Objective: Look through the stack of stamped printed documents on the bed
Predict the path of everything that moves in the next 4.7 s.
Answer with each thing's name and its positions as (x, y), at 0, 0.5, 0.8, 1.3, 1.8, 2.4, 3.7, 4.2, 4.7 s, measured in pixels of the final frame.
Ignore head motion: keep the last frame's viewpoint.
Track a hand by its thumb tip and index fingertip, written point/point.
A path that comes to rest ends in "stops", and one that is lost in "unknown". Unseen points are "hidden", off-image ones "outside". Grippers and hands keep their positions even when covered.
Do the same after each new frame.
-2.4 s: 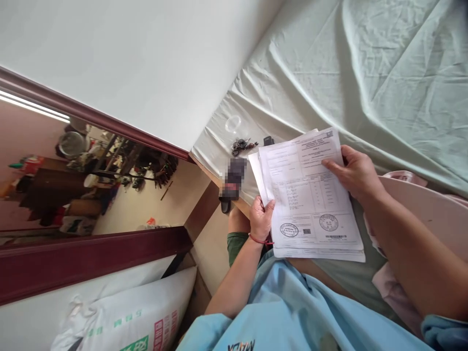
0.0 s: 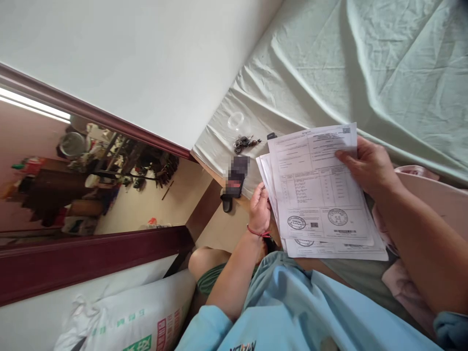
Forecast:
right hand: (335, 153)/(333, 150) (336, 153)/(332, 151) (333, 154)/(329, 151) (335, 152)/(330, 150) (336, 153)/(334, 157) (335, 155)/(332, 157) (338, 151)/(343, 156) (337, 150)/(347, 161) (342, 146)/(340, 148)

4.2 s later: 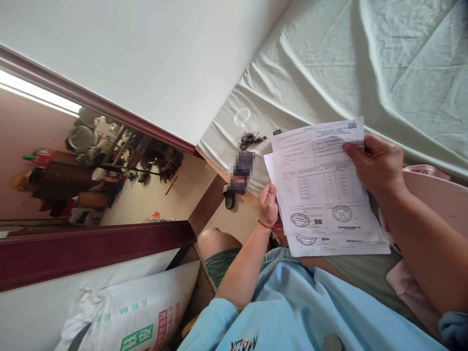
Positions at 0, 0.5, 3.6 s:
right hand: (345, 147)/(355, 158) (351, 143)/(348, 146) unknown

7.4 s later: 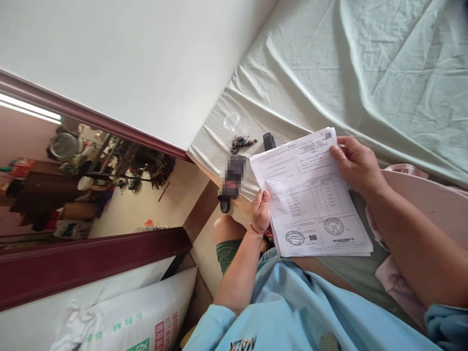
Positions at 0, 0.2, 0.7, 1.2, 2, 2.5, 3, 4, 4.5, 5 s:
stack of stamped printed documents: (309, 194) (305, 194) (310, 201) (301, 205) (312, 216) (313, 218) (314, 215) (315, 212) (317, 211) (319, 206)
left hand: (266, 190)/(271, 188) (265, 190)/(269, 186) (273, 205)/(278, 204) (257, 201)/(262, 193) (285, 215)/(289, 208) (288, 221)/(291, 212) (285, 211)/(290, 206) (285, 211)/(289, 208) (287, 204)/(288, 206) (273, 168)/(269, 170)
right hand: (329, 149)/(326, 144) (327, 151)/(327, 137) (337, 143)/(330, 140) unknown

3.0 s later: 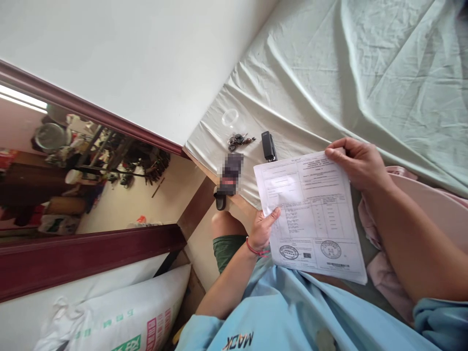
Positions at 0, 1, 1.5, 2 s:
left hand: (281, 208)/(286, 204) (282, 209)/(285, 206) (283, 202)/(285, 204) (270, 167)/(266, 168)
right hand: (324, 151)/(326, 154) (327, 147)/(326, 155) (315, 161)/(320, 171) (324, 158)/(332, 170)

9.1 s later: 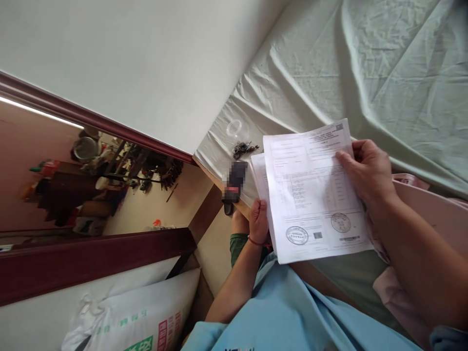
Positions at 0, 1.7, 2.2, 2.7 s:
stack of stamped printed documents: (313, 192) (315, 180) (328, 192) (311, 192)
right hand: (336, 155)/(341, 151) (341, 155)/(342, 144) (338, 156)/(341, 144) (332, 160)/(328, 159)

